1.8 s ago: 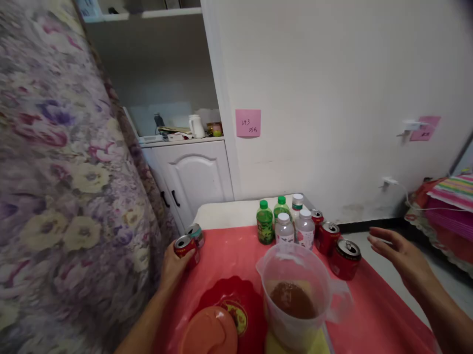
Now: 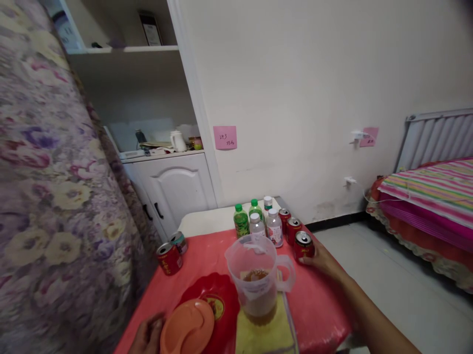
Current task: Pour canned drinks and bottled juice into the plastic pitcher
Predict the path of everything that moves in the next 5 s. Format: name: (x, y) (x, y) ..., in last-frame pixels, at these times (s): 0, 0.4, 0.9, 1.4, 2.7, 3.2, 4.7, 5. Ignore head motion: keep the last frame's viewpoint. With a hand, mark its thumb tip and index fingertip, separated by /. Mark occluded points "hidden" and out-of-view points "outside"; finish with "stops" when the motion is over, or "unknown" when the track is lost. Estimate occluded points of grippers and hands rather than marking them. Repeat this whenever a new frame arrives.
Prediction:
red drink can with dark top band: hidden hidden hidden (301, 239) (283, 225) (278, 228) (271, 235) (271, 235)

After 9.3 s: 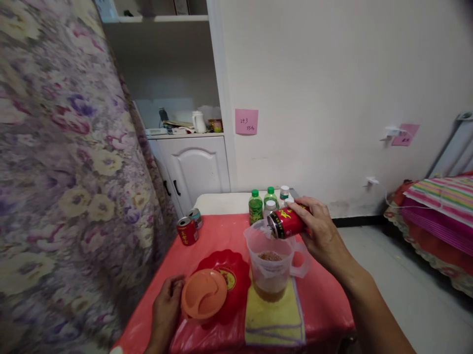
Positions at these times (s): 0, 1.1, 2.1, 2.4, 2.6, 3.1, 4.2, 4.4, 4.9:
red drink can with dark top band: (287, 222) (287, 224) (294, 204) (296, 200) (295, 200) (290, 202) (274, 220) (273, 221) (268, 228)
right hand: (304, 223)/(287, 204) (304, 222)/(287, 203) (313, 203)/(294, 187) (314, 199)/(296, 183) (312, 197)/(296, 182) (308, 198)/(291, 185) (295, 212)/(269, 202) (291, 214)/(267, 205) (285, 217)/(259, 213)

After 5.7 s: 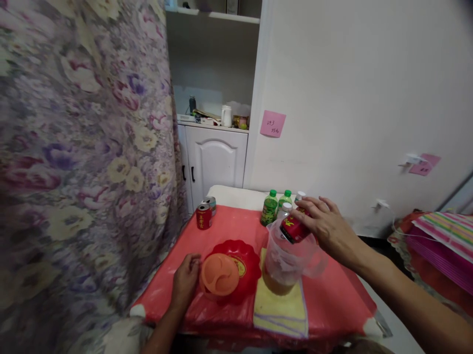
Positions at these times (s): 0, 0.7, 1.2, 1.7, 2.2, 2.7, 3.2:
red drink can with dark top band: (296, 227) (298, 225) (304, 226) (306, 217) (324, 211) (321, 221) (287, 241)
left hand: (199, 259)/(200, 258) (199, 260)/(200, 259) (199, 259)/(200, 259) (198, 259)/(200, 259) (198, 258)/(197, 257) (221, 243)/(214, 237) (300, 262)/(268, 222)
right hand: (312, 220)/(288, 214) (315, 222)/(293, 211) (322, 222)/(301, 210) (318, 224)/(309, 203) (321, 220)/(323, 203) (321, 238)/(323, 207) (293, 267)/(289, 225)

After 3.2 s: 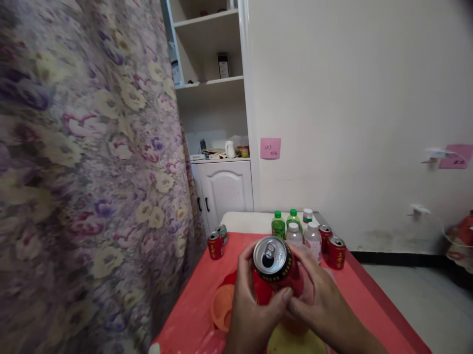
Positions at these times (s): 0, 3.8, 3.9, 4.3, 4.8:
red drink can with dark top band: (278, 266) (209, 256) stops
left hand: (286, 288)/(258, 247) (210, 276)/(210, 276) stops

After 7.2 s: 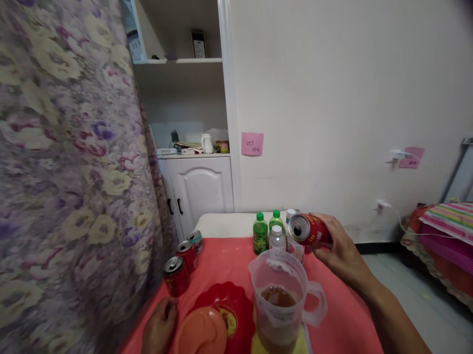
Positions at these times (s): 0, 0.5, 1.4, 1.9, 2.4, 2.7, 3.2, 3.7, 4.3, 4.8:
red drink can with yellow lettering: (310, 231) (305, 236) (300, 241) (297, 244) (296, 245) stops
right hand: (316, 245)/(309, 216) (316, 249)/(304, 221) (315, 252)/(299, 225) (312, 252)/(296, 226) stops

